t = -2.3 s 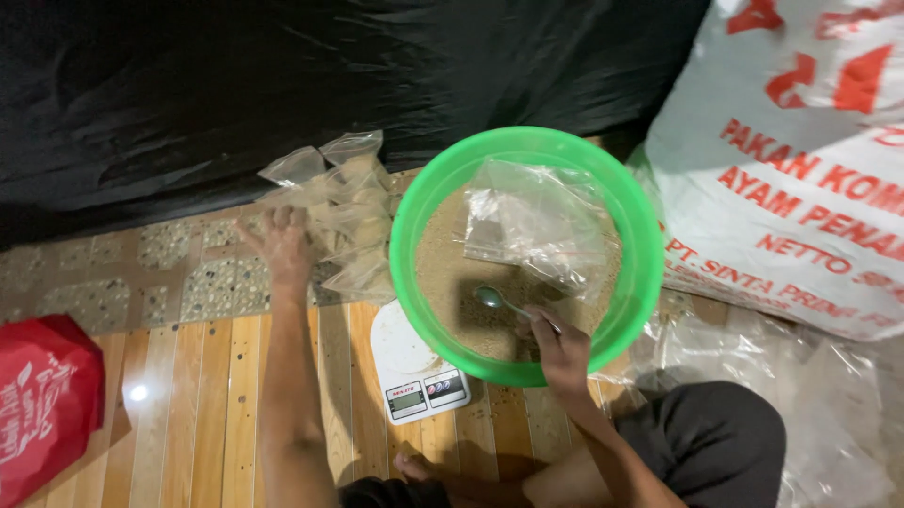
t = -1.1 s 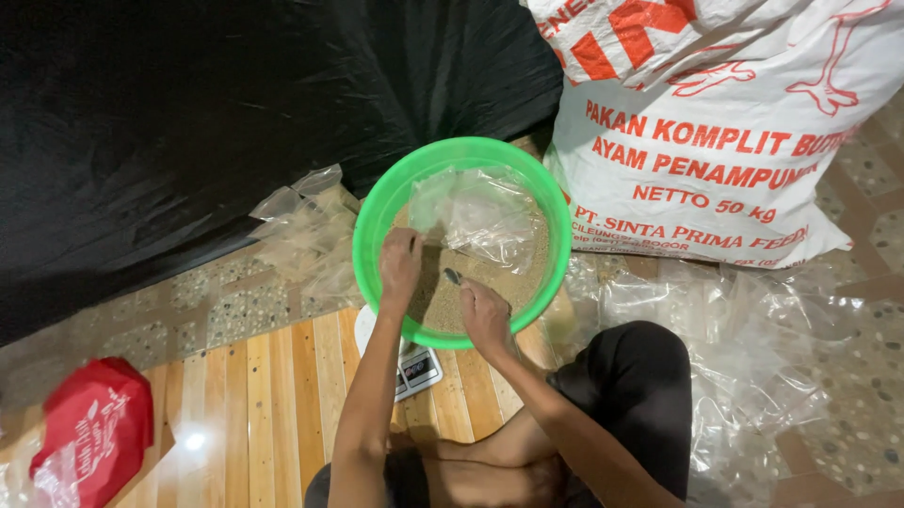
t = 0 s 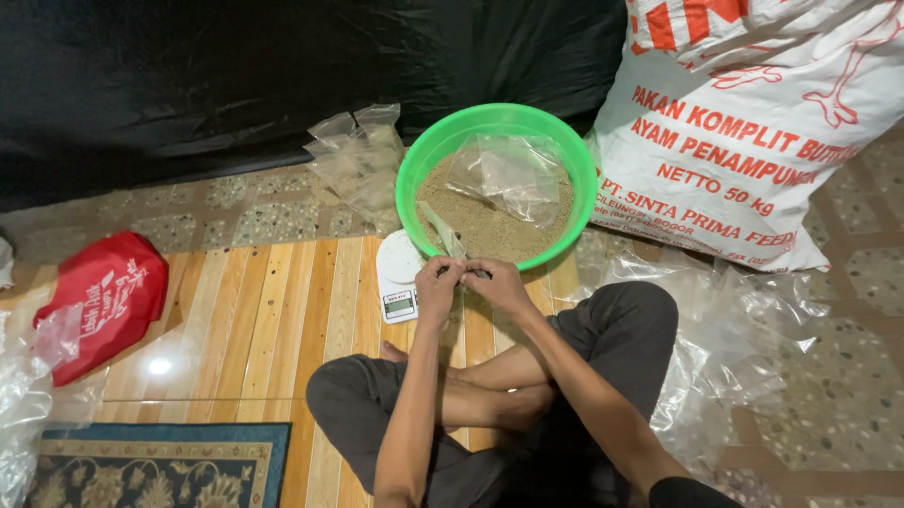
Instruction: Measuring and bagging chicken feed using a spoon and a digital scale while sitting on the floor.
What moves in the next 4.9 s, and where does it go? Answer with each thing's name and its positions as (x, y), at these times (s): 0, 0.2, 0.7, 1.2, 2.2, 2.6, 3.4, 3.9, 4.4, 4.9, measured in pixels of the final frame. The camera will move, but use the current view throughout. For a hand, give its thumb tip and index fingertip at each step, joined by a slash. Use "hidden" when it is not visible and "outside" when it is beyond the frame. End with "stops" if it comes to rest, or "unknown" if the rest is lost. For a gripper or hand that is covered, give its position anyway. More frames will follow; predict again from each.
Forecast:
metal spoon: (477, 272) (480, 274) (470, 256) (446, 252) (434, 255) (434, 250) (472, 237) (480, 238) (479, 242) (494, 218)
small clear plastic bag: (444, 234) (437, 247) (446, 273) (421, 281) (414, 277) (413, 269) (409, 259) (406, 256) (410, 256) (414, 254)
left hand: (460, 262)/(460, 268) (462, 266)/(460, 274) (432, 287)/(426, 265) (410, 300)/(404, 275) (443, 287)/(383, 245) (442, 273)/(408, 250) (430, 266)/(402, 238) (424, 267)/(399, 241) (437, 269)/(406, 239) (441, 260)/(414, 237)
right hand: (461, 282)/(462, 269) (465, 273)/(461, 273) (467, 270)/(467, 271) (448, 264)/(448, 271) (430, 268)/(436, 275) (431, 264)/(438, 270) (479, 233)/(485, 249) (492, 243)/(493, 244) (493, 248)/(494, 249) (505, 225)/(504, 233)

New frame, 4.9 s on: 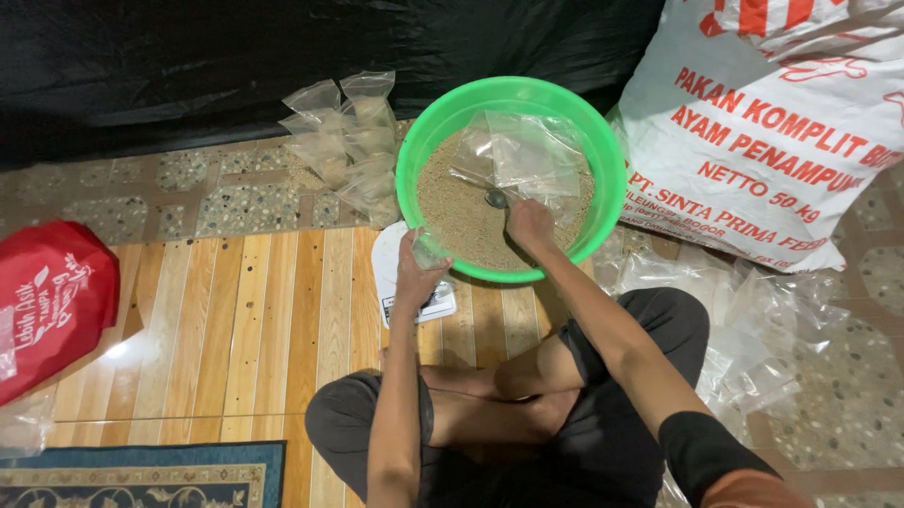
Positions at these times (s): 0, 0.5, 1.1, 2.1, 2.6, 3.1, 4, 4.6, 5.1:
metal spoon: (506, 205) (489, 215) (471, 214) (461, 200) (500, 227) (487, 214) (446, 210) (523, 224) (513, 239)
small clear plastic bag: (428, 253) (427, 249) (428, 247) (413, 234) (420, 233) (415, 236) (408, 241) (407, 246) (405, 251)
left hand: (458, 258)/(422, 229) (456, 256)/(421, 228) (450, 262)/(417, 230) (435, 246)/(396, 219) (447, 249)/(410, 220) (448, 250)/(401, 212) (434, 244)/(390, 209) (419, 242)/(401, 229) (436, 263)/(369, 248)
right hand: (518, 213)/(517, 221) (491, 215)/(493, 222) (484, 217)/(476, 214) (476, 212)/(482, 220) (506, 228)/(507, 236) (497, 219)/(492, 216) (462, 222)/(458, 221) (537, 231)/(537, 232) (519, 243)/(519, 242)

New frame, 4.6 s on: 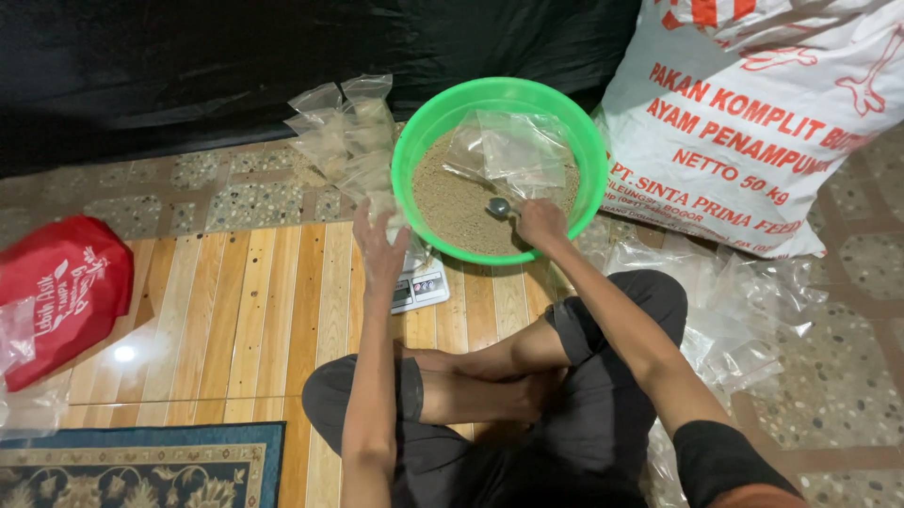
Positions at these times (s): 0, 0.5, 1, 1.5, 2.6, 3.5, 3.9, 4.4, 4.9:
metal spoon: (510, 212) (502, 228) (476, 202) (421, 180) (408, 194) (488, 227) (482, 209) (440, 185) (415, 186)
small clear plastic bag: (400, 230) (399, 233) (385, 233) (375, 227) (379, 221) (396, 234) (388, 237) (384, 235) (392, 218)
left hand: (411, 226)/(394, 213) (427, 246)/(364, 232) (449, 255)/(385, 231) (424, 231)/(345, 205) (410, 219)/(346, 181) (381, 217)/(381, 211) (401, 224)/(362, 207) (412, 236)/(365, 210) (420, 220)/(374, 199)
right hand: (523, 218)/(523, 219) (507, 231)/(508, 231) (489, 205)/(486, 209) (434, 187)/(429, 182) (427, 200)/(434, 206) (497, 224)/(496, 229) (502, 213)/(496, 214) (451, 193)/(445, 186) (430, 188)/(425, 187)

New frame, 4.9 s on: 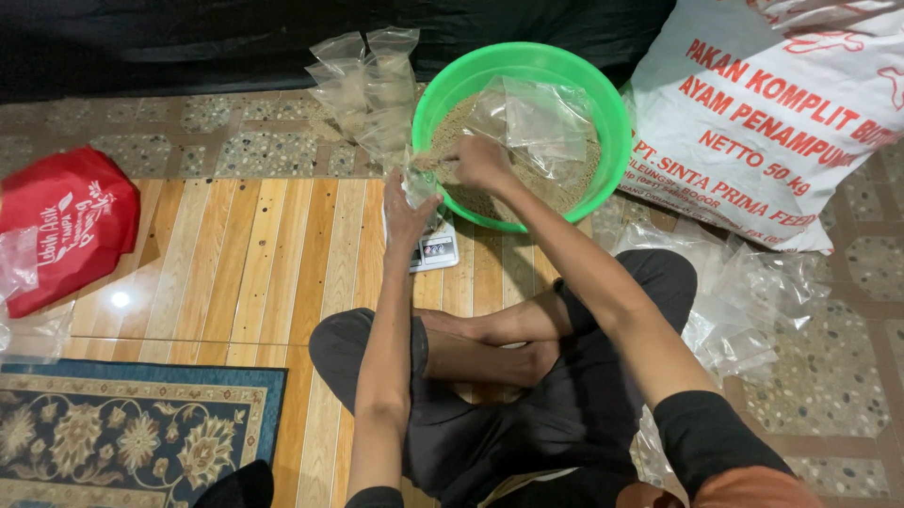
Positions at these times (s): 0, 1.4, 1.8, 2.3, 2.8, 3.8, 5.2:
metal spoon: (439, 161) (506, 180) (507, 189) (526, 175) (532, 180) (490, 172) (430, 183)
left hand: (442, 197)/(396, 171) (482, 275)/(471, 285) (465, 268)/(463, 276) (472, 274)/(474, 285) (475, 280)/(475, 290) (426, 233)/(408, 226) (435, 215)/(405, 205)
right hand: (455, 165)/(450, 164) (514, 188)/(512, 184) (516, 196)/(518, 197) (537, 182)/(536, 188) (539, 186)/(539, 195) (506, 181)/(494, 176) (439, 196)/(444, 195)

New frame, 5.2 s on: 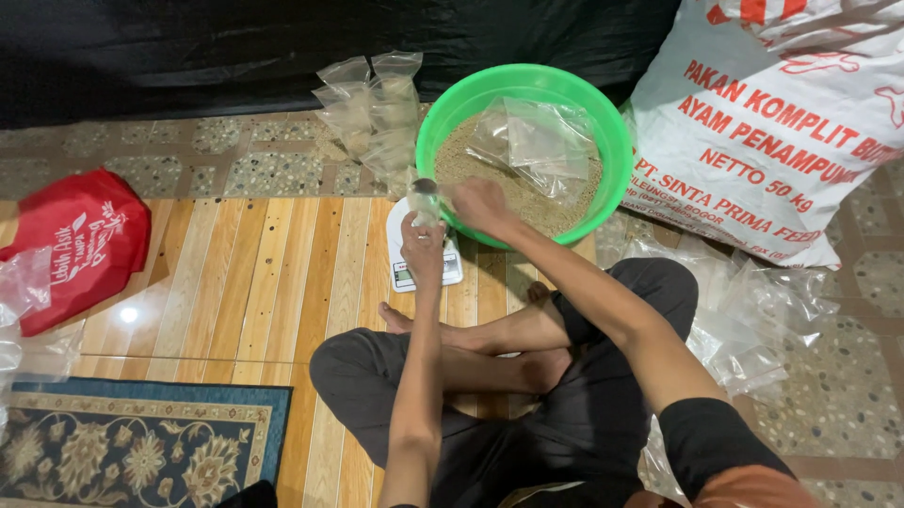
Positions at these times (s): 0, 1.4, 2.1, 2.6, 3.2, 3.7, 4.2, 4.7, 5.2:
metal spoon: (439, 193) (533, 201) (498, 178) (460, 168) (438, 181) (452, 175) (524, 194) (514, 201) (504, 205)
left hand: (444, 225)/(416, 215) (496, 244)/(488, 236) (435, 216)/(425, 219) (434, 209)/(430, 222) (437, 209)/(434, 225) (463, 227)/(458, 241) (473, 232)/(471, 245) stops
right hand: (449, 206)/(453, 205) (539, 206)/(536, 208) (512, 184)/(503, 179) (471, 177)/(462, 170) (452, 189)/(455, 191) (470, 184)/(461, 182) (533, 199)/(533, 199) (526, 205)/(525, 210) (513, 206)/(508, 202)

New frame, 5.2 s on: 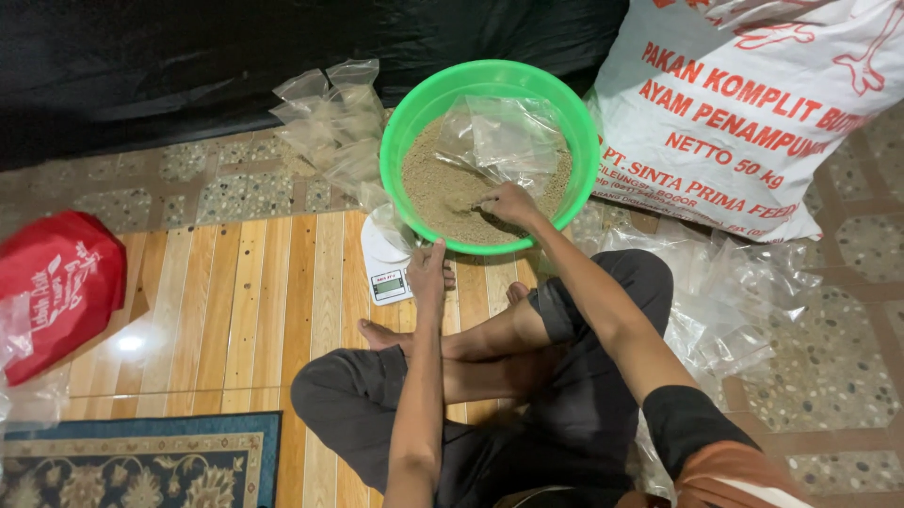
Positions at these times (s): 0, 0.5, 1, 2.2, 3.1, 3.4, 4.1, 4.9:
metal spoon: (475, 206) (457, 180) (400, 180) (483, 203) (483, 208) (483, 209) (497, 212) (470, 210)
small clear plastic bag: (393, 227) (393, 227) (385, 216) (395, 239) (400, 250) (398, 244) (398, 244) (389, 240)
left hand: (442, 241)/(441, 253) (399, 236)/(373, 238) (401, 228)/(364, 218) (374, 212)/(369, 218) (403, 228)/(381, 230) (380, 242)/(372, 240) (362, 218)/(336, 212) (347, 228)/(350, 219)
right hand: (483, 206)/(479, 202) (468, 185)/(460, 178) (416, 185)/(406, 179) (490, 211)/(484, 207) (492, 216)/(487, 207) (491, 216)/(487, 210) (507, 218)/(506, 223) (479, 214)/(475, 210)

